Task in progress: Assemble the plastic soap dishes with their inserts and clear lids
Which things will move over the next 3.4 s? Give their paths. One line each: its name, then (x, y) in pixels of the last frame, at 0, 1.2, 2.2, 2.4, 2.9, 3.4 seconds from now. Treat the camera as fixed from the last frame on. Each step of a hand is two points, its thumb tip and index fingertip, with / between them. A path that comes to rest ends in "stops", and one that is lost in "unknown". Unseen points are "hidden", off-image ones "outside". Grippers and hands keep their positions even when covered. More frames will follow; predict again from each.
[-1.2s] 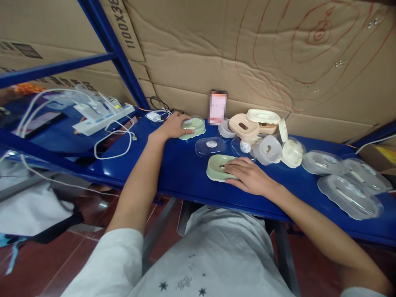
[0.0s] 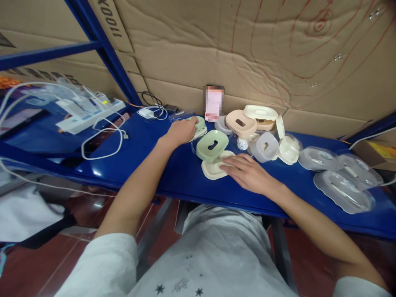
grey slotted insert: (343, 191) (285, 177) (292, 177) (290, 157) (310, 175) (310, 175)
cream soap dish base: (342, 199) (281, 186) (270, 193) (269, 182) stops
clear plastic lid: (346, 188) (286, 174) (287, 170) stops
left hand: (195, 129)/(196, 124) (246, 184)/(244, 179) (252, 215)/(262, 203) (253, 212)/(264, 192) (251, 208)/(263, 191) (252, 208)/(263, 191)
right hand: (229, 173)/(218, 169) (285, 192)/(283, 181) (304, 182)/(302, 175) (295, 173)/(293, 163) (319, 158)/(312, 151) unknown

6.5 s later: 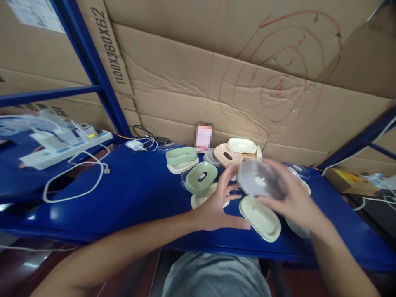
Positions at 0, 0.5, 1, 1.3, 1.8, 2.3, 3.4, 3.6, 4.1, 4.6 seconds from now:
cream soap dish base: (204, 199) (204, 199) (204, 199) (204, 199) (204, 199) (204, 199) (204, 199) (204, 199) (216, 218) (217, 225)
cream soap dish base: (260, 218) (260, 218) (260, 218) (260, 218) (260, 218) (260, 218) (260, 218) (260, 218) (256, 211) (256, 212)
grey slotted insert: (261, 181) (231, 179) (233, 183) (233, 183) (224, 171) (218, 158) (210, 176) stops
clear plastic lid: (262, 177) (279, 143) (277, 150) (276, 155) (274, 163) stops
left hand: (251, 232)/(231, 162) (237, 188)/(221, 158) (238, 194)/(223, 162) (238, 193)/(222, 161) (228, 175)/(217, 153) (218, 167)/(211, 141) (146, 191)/(132, 177) (172, 202)/(170, 181) (206, 234)/(208, 232) (208, 242)/(209, 237)
right hand: (257, 198)/(262, 162) (272, 141)/(281, 139) unknown

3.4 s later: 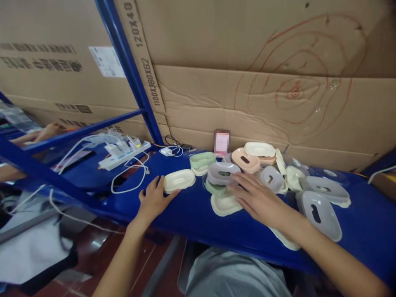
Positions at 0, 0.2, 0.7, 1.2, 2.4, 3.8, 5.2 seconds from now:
cream soap dish base: (226, 202) (226, 202) (233, 214) (233, 220) (215, 212) (230, 229) (234, 222)
clear plastic lid: (206, 183) (206, 183) (206, 183) (206, 183) (206, 183) (205, 184) (235, 209)
cream soap dish base: (287, 238) (287, 238) (276, 215) (275, 215) (281, 219) stops
grey slotted insert: (224, 173) (224, 173) (224, 173) (224, 173) (234, 211) stops
left hand: (175, 189)/(165, 178) (195, 199)/(193, 181) (225, 230)/(227, 230) (227, 238)/(228, 234) (225, 231)/(228, 213) (205, 200)/(207, 181) (226, 227)/(228, 212)
right hand: (239, 198)/(226, 188) (264, 236)/(253, 219) (273, 231)/(268, 217) (274, 232)/(269, 215) (257, 240)/(245, 224) (244, 237)/(237, 225) (250, 231)/(245, 211)

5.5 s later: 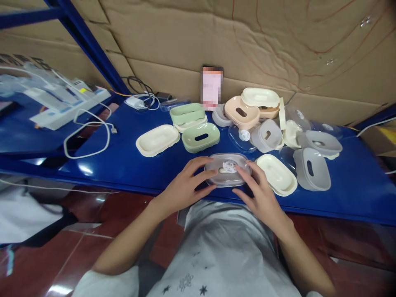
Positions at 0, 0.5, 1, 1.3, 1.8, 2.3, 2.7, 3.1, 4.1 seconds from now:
cream soap dish base: (227, 183) (308, 167) (343, 181) (362, 189) stops
clear plastic lid: (228, 168) (312, 153) (345, 168) (367, 178) stops
grey slotted insert: (312, 168) (312, 168) (312, 168) (312, 168) (312, 168) (273, 169) (230, 177) stops
cream soap dish base: (277, 174) (277, 174) (277, 174) (278, 176) (231, 178) (229, 179) (229, 192) stops
clear plastic lid: (288, 158) (288, 158) (288, 158) (288, 158) (288, 158) (288, 158) (288, 158) (288, 158) (245, 176)
grey slotted insert: (228, 172) (310, 158) (346, 173) (365, 181) stops
left hand: (214, 185)/(220, 174) (215, 188)/(220, 167) (216, 188)/(220, 178) (216, 188)/(220, 177) (218, 195)/(225, 185) (216, 195)/(221, 167) (215, 194)/(224, 178) (215, 194)/(223, 182) (216, 193)/(216, 160)
right hand: (238, 189)/(237, 168) (290, 184)/(314, 172) unknown

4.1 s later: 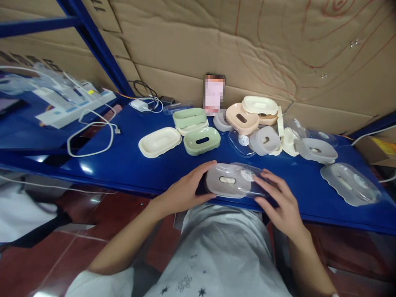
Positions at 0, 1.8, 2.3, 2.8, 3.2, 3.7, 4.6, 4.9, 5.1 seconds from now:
grey slotted insert: (228, 181) hidden (372, 189) stops
cream soap dish base: (228, 194) hidden (370, 196) stops
clear plastic lid: (244, 179) hidden (374, 185) stops
cream soap dish base: (160, 142) (160, 142) (160, 142) (160, 142) (160, 161) (226, 184) (230, 195) stops
clear plastic lid: (296, 127) (296, 127) (296, 127) (296, 127) (296, 127) (296, 127) (296, 127) (294, 174) (291, 175)
grey slotted insert: (265, 140) (265, 140) (265, 140) (265, 140) (265, 140) (250, 173) (230, 180) stops
left hand: (214, 196)/(216, 163) (214, 194)/(221, 181) (214, 193)/(221, 183) (196, 168)/(199, 153) (161, 176)/(158, 172) (220, 194)/(228, 178) (220, 195)/(222, 191) (221, 196)/(224, 181) (222, 197)/(225, 176)

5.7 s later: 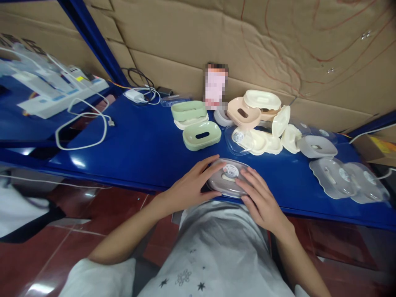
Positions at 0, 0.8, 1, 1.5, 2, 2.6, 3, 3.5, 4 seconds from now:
green slotted insert: (202, 135) (202, 135) (202, 135) (212, 154) (220, 155) (237, 171) (224, 173) (222, 175) (220, 174)
cream soap dish base: (230, 192) (155, 150) stops
clear plastic lid: (230, 175) (153, 136) stops
grey slotted insert: (230, 180) (155, 141) stops
cream soap dish base: (249, 140) (249, 140) (249, 140) (256, 141) (258, 172) (237, 186) (224, 188) (222, 190) (220, 189)
clear plastic lid: (237, 140) (237, 140) (237, 140) (237, 140) (237, 140) (237, 140) (237, 140) (259, 165) (220, 172)
left hand: (220, 194)/(226, 164) (156, 152)/(138, 128) (187, 156)/(184, 132) (205, 168)/(210, 162) (207, 169)/(213, 162) (223, 188)/(232, 180) (214, 186)/(212, 183) (216, 192)/(214, 151) (217, 194)/(221, 159)
right hand: (243, 197)/(236, 179) (237, 193)/(231, 176) (242, 187)/(236, 170) (254, 153)/(252, 151) (270, 190)/(265, 185) (246, 191)/(244, 174) (249, 172)/(241, 155) (258, 178)/(262, 162) (229, 192)/(226, 171)

